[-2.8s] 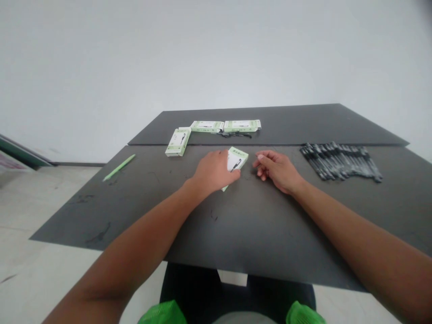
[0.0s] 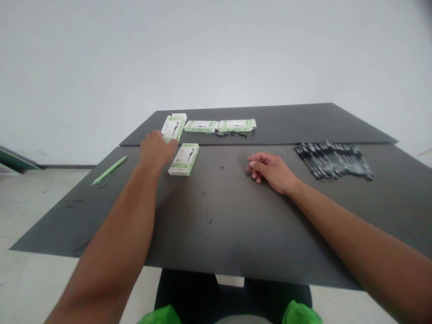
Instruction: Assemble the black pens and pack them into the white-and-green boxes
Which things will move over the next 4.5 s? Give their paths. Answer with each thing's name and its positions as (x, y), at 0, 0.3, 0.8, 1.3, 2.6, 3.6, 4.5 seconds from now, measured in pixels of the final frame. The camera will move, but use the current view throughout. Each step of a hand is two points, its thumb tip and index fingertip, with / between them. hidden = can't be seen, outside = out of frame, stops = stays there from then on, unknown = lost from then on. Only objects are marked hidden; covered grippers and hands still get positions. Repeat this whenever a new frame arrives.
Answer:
open white-and-green pen box: (172, 129) (220, 135) (250, 156) (242, 159) (238, 168) (235, 165) (235, 164)
left hand: (174, 141)/(163, 137) (214, 151)/(206, 138) (238, 175)/(238, 157) (243, 173)/(236, 153) (242, 183)/(241, 158) (238, 178)/(233, 156) (239, 177)/(233, 155)
right hand: (247, 165)/(248, 161) (250, 154)/(250, 158) (267, 143)/(268, 149) (255, 156)/(257, 152) (258, 178)/(249, 155) (303, 156)/(304, 157) (286, 162)/(288, 161)

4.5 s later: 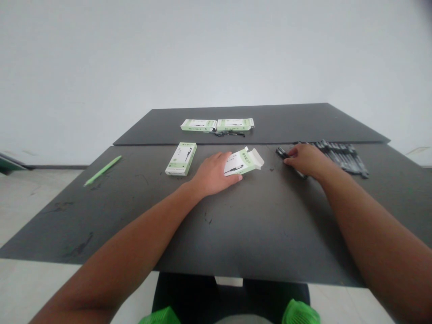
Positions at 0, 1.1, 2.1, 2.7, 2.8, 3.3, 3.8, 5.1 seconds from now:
black pen: (290, 162) (288, 139) (258, 155) (257, 156) (257, 158) hidden hidden hidden
black pen: (294, 163) (276, 161) (276, 161) (276, 161) (276, 161) (276, 161) (276, 161) (272, 138)
right hand: (286, 161)/(288, 160) (284, 138)/(305, 117) (261, 150)/(261, 150) (260, 155)/(259, 155) (261, 155)/(259, 157) (258, 159)/(257, 160) (273, 145)/(267, 146) (288, 137)/(293, 136)

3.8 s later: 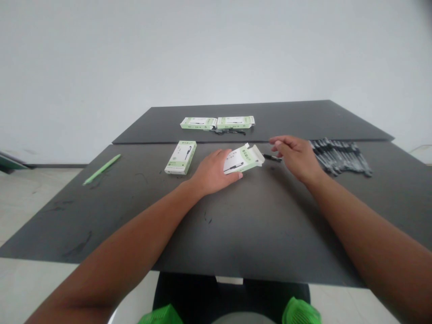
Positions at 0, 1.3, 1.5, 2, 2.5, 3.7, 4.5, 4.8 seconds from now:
black pen: (277, 159) (273, 136) (273, 140) (266, 151) (259, 156) (256, 158) hidden hidden
right hand: (273, 143)/(268, 144) (290, 135)/(294, 134) (291, 135)/(296, 135) (280, 140)/(285, 141) (263, 153)/(266, 149) (257, 157)/(256, 161) (297, 154)/(296, 156) (296, 156)/(295, 156)

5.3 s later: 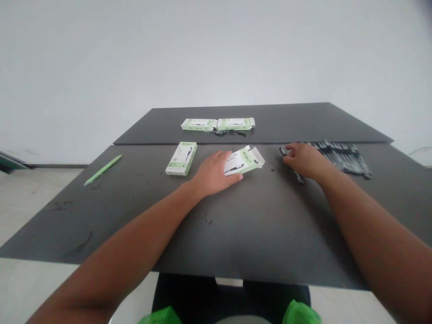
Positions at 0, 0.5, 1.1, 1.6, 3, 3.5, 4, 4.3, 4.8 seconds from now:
black pen: (292, 165) (287, 159) (285, 149) (281, 141) (258, 159) hidden hidden hidden hidden
black pen: hidden hidden hidden hidden hidden hidden hidden (293, 158) (279, 162)
black pen: hidden hidden hidden hidden hidden hidden hidden (291, 159) (277, 166)
right hand: (287, 158)/(283, 150) (285, 152)/(283, 137) (285, 142)/(293, 128) (291, 132)/(305, 125) (259, 157)/(255, 159) (295, 146)/(296, 141) unknown

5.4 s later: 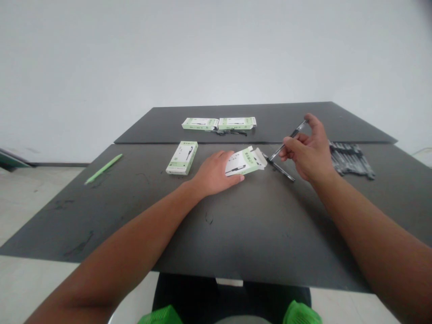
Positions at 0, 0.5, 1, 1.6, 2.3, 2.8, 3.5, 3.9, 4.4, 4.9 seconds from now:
black pen: (288, 140) (276, 143) (259, 150) (261, 157) hidden hidden hidden hidden hidden hidden
black pen: (280, 169) (280, 169) hidden hidden (277, 162) (277, 166) (281, 156) (286, 144) (267, 146) (259, 152)
right hand: (282, 139)/(302, 117) (278, 137)/(292, 124) (271, 142)/(272, 142) (264, 154)/(259, 157) (273, 158)/(277, 152) (274, 159)/(270, 147) (281, 147)/(292, 135) (292, 137)/(309, 129) (275, 141)/(283, 137) (270, 143)/(274, 149)

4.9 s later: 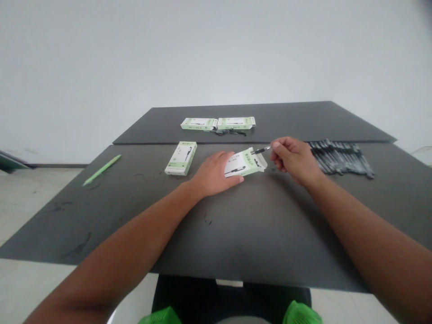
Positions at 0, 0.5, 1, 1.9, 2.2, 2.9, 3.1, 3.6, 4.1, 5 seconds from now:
black pen: hidden hidden hidden hidden (301, 156) (280, 153) (280, 151) (278, 143) (261, 149) (259, 157)
right hand: (269, 144)/(272, 150) (275, 142)/(275, 149) (269, 148)/(271, 156) (301, 156)/(298, 155) (298, 159)/(296, 155) (276, 155)/(279, 128) (277, 147)/(288, 127) (281, 138)/(298, 128) (271, 143)/(276, 141) (258, 157)/(260, 163)

